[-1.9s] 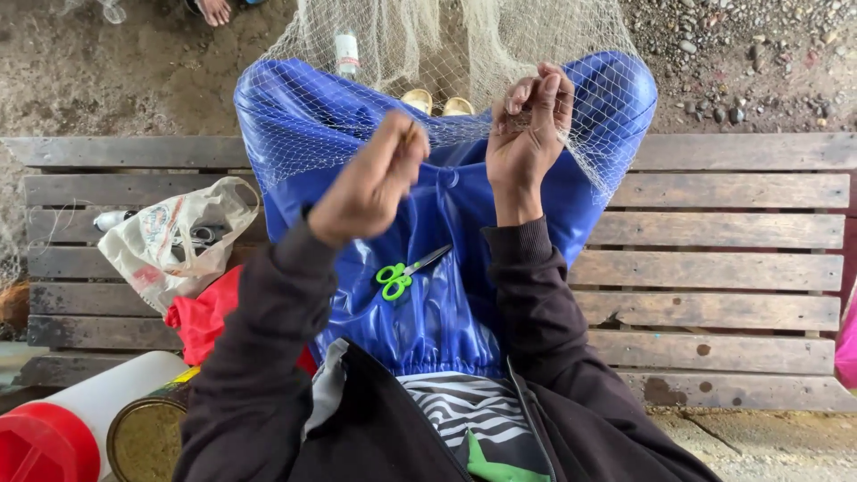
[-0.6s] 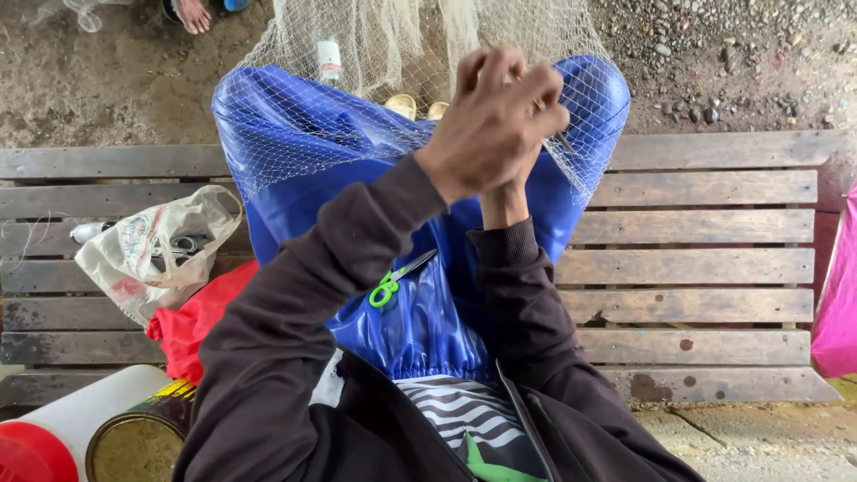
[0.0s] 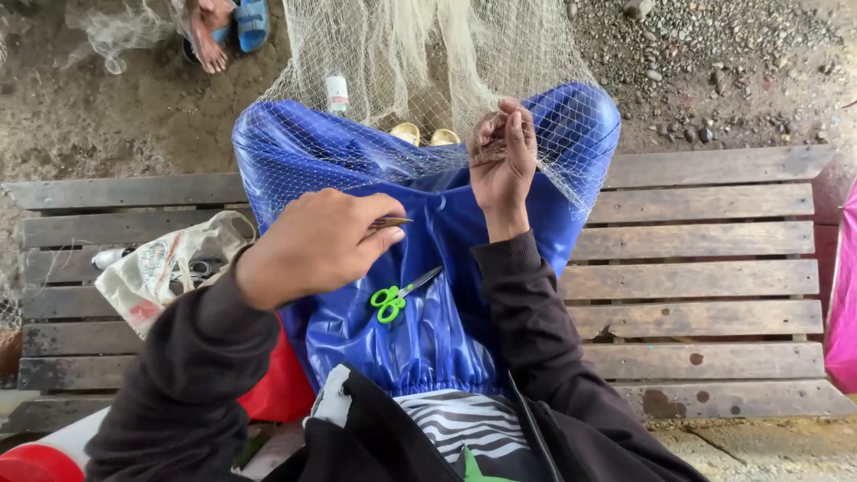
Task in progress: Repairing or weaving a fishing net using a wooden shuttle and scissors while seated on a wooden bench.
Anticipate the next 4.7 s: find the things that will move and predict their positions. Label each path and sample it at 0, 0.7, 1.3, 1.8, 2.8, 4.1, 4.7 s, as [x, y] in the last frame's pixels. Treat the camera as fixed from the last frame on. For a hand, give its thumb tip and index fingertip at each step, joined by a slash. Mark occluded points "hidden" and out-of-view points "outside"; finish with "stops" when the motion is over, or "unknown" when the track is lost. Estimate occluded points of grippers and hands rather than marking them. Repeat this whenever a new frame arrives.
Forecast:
wooden netting shuttle: [359, 225] [302, 267] [357, 275] [314, 163] [436, 91] [472, 81] [496, 216]
left hand: [394, 224]/[386, 215] [353, 245]/[394, 251] [393, 300]/[409, 282] [351, 169]/[343, 163] [471, 94]/[476, 94] [520, 112]/[518, 113] [561, 242]/[567, 236]
right hand: [516, 116]/[506, 99] [495, 118]/[496, 127] [488, 121]/[498, 101] [511, 105]/[502, 108] [503, 102]/[498, 113] [515, 106]/[498, 86] [513, 102]/[506, 101]

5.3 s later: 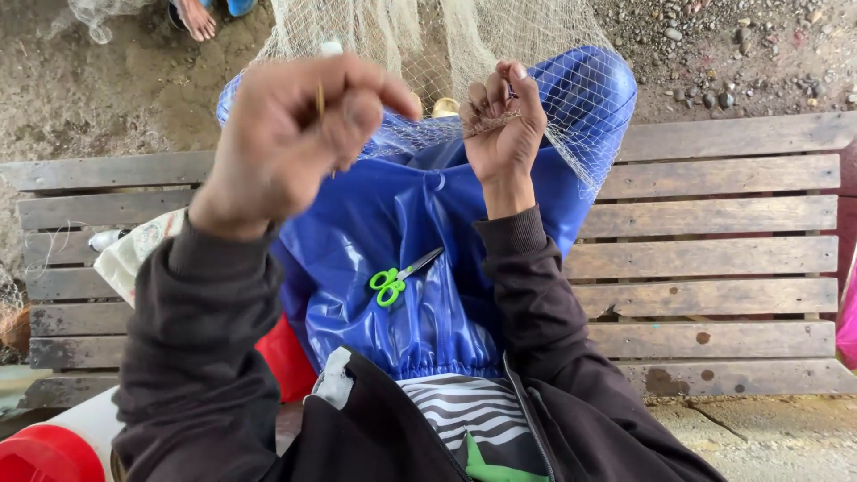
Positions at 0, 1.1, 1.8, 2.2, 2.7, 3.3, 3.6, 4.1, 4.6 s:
white fishing net: [437, 80] [432, 80] [430, 70] [431, 66] [427, 63] [424, 78] [434, 79] [426, 82] [424, 88]
wooden netting shuttle: [321, 107] [469, 296] [433, 90] [446, 96] [451, 93] [523, 110] [488, 250] [423, 275] [448, 297]
left hand: [377, 118]/[412, 120] [517, 312]/[520, 290] [483, 85]/[477, 87] [495, 95]/[488, 90] [496, 89]/[500, 84] [540, 127]/[556, 127] [504, 269]/[506, 269] [463, 248]/[473, 221] [486, 287]/[500, 274]
right hand: [514, 69]/[505, 74] [524, 105]/[511, 86] [544, 81]/[518, 81] [543, 79]/[517, 77] [540, 78]/[517, 75] [533, 92]/[513, 76] [538, 85]/[515, 79] [518, 93]/[512, 75] [522, 86]/[504, 76]

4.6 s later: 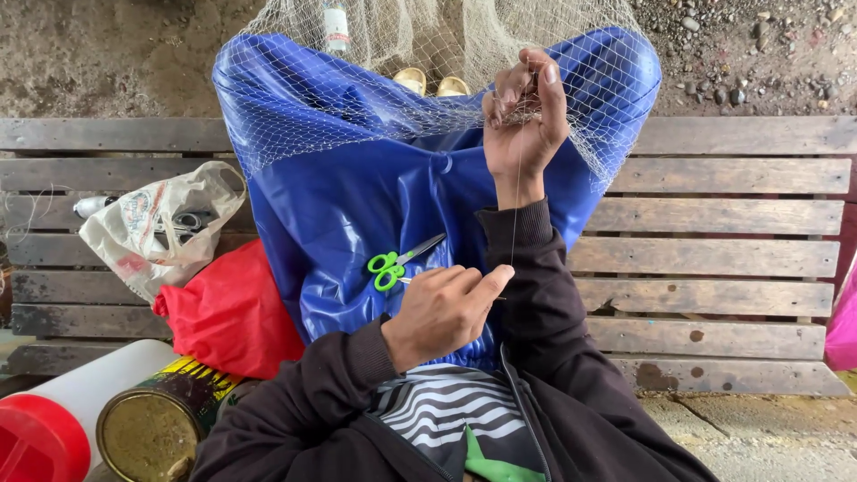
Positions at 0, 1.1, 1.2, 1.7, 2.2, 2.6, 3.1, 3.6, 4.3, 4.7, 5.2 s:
white fishing net: [439, 64] [434, 60] [433, 61] [429, 52] [420, 57] [446, 61] [456, 60] [453, 62] [428, 57] [429, 57] [429, 47]
wooden netting shuttle: [451, 289] [458, 337] [441, 312] [270, 108] [436, 26] [449, 32] [489, 26] [350, 171] [373, 268] [380, 272] [370, 259]
left hand: [492, 281]/[507, 268] [493, 346]/[518, 355] [470, 326]/[494, 323] [327, 91]/[341, 71] [478, 18]/[491, 11] [494, 25]/[506, 24] [537, 31]/outside [377, 168]/[382, 127] [404, 247]/[413, 222] [396, 254]/[414, 227] [395, 245]/[403, 216]
right hand: [546, 68]/[527, 56] [527, 76]/[520, 77] [532, 73]/[519, 70] [524, 57]/[513, 61] [524, 58]/[518, 56] [530, 61]/[521, 59] [525, 67]/[523, 60] [527, 63]/[521, 66] [521, 64]/[503, 67] [511, 71]/[497, 76] [507, 60]/[502, 69]

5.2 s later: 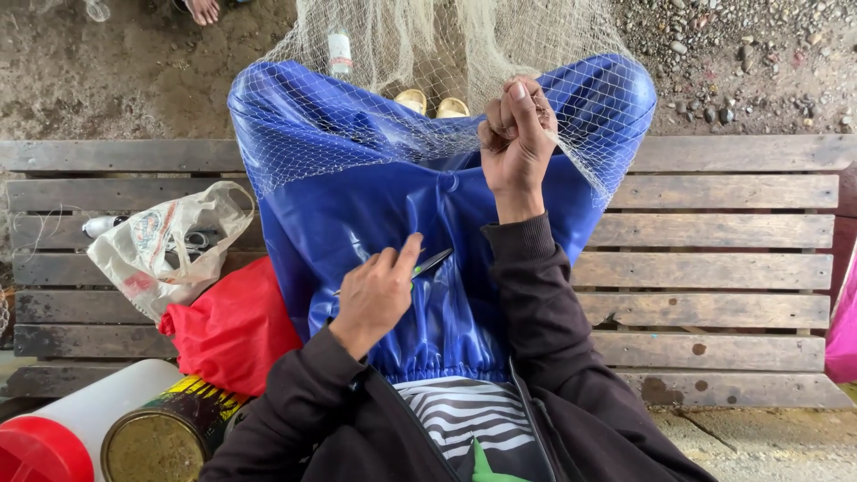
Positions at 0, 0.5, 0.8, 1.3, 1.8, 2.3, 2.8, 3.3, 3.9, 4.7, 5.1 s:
wooden netting shuttle: [382, 274] [308, 225] [342, 142] [444, 72] [456, 69] [525, 93] [423, 86] [459, 94] [410, 260] [388, 291] [386, 294]
left hand: [406, 261]/[414, 233] [335, 201]/[346, 182] [399, 127]/[411, 106] [462, 72]/[473, 69] [475, 70]/[478, 71] [592, 114]/[577, 117] [482, 77]/[467, 89] [514, 129]/[497, 113] [432, 252]/[451, 238] [417, 276]/[432, 251] [416, 278]/[431, 253]
right hand: [515, 86]/[510, 95] [524, 74]/[526, 81] [527, 69]/[526, 80] [527, 71]/[524, 80] [524, 72]/[522, 86] [527, 74]/[522, 84] [526, 74]/[526, 82] [528, 72]/[526, 75] [525, 72]/[523, 76] [514, 103]/[507, 107] [513, 113]/[503, 115]

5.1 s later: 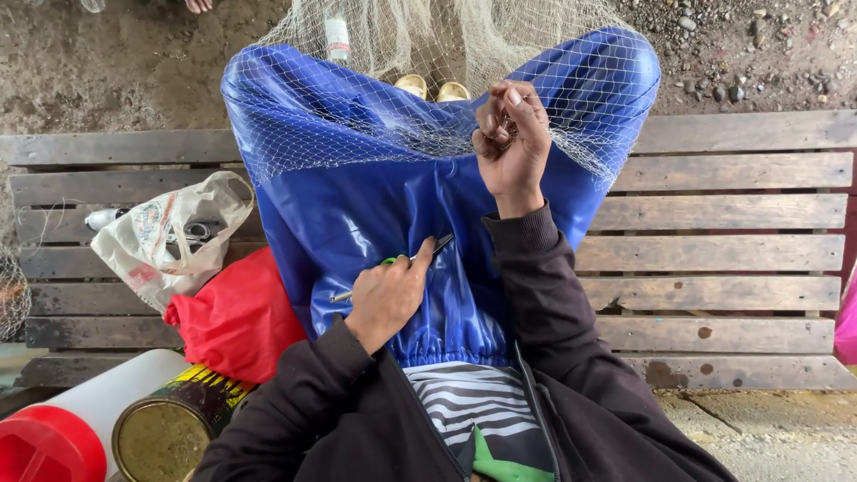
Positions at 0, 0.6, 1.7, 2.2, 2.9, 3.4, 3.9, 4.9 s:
wooden netting shuttle: [383, 281] [383, 281] [426, 44] [439, 46] [515, 152] [445, 45] [482, 112] [416, 275]
left hand: [413, 265]/[429, 239] [413, 265]/[430, 238] [477, 32]/[489, 35] [487, 43]/[491, 42] [565, 163]/[591, 183] [498, 41]/[489, 45] [536, 124]/[535, 105] [445, 259]/[459, 241]
right hand: [508, 92]/[498, 95] [504, 90]/[498, 96] [520, 53]/[523, 64] [523, 51]/[521, 62] [522, 54]/[517, 58] [526, 50]/[525, 65] [527, 55]/[521, 58] [510, 77]/[503, 84]

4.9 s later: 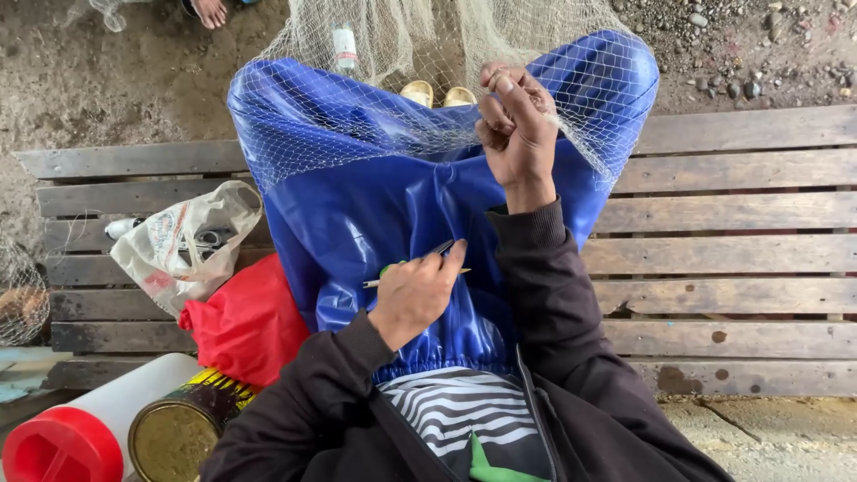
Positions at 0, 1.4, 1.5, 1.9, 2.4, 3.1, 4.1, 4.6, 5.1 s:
white fishing net: [445, 70] [444, 70] [442, 69] [446, 68] [449, 61] [449, 51] [444, 62] [450, 64] [457, 64]
wooden netting shuttle: [416, 277] [338, 158] [347, 177] [326, 226] [429, 35] [474, 39] [434, 95] [445, 60] [511, 165]
left hand: [444, 261]/[459, 242] [391, 152]/[394, 117] [402, 172]/[399, 144] [356, 203]/[365, 183] [444, 35]/[452, 43] [498, 51]/[499, 43] [506, 101]/[486, 104] [501, 63]/[481, 67] [559, 169]/[559, 154]
right hand: [499, 78]/[494, 85] [527, 50]/[513, 53] [536, 44]/[515, 49] [514, 51]/[507, 58] [516, 55]/[510, 68] [519, 58]/[516, 87] [526, 56]/[518, 59] [533, 56]/[525, 55] [531, 55]/[516, 47]

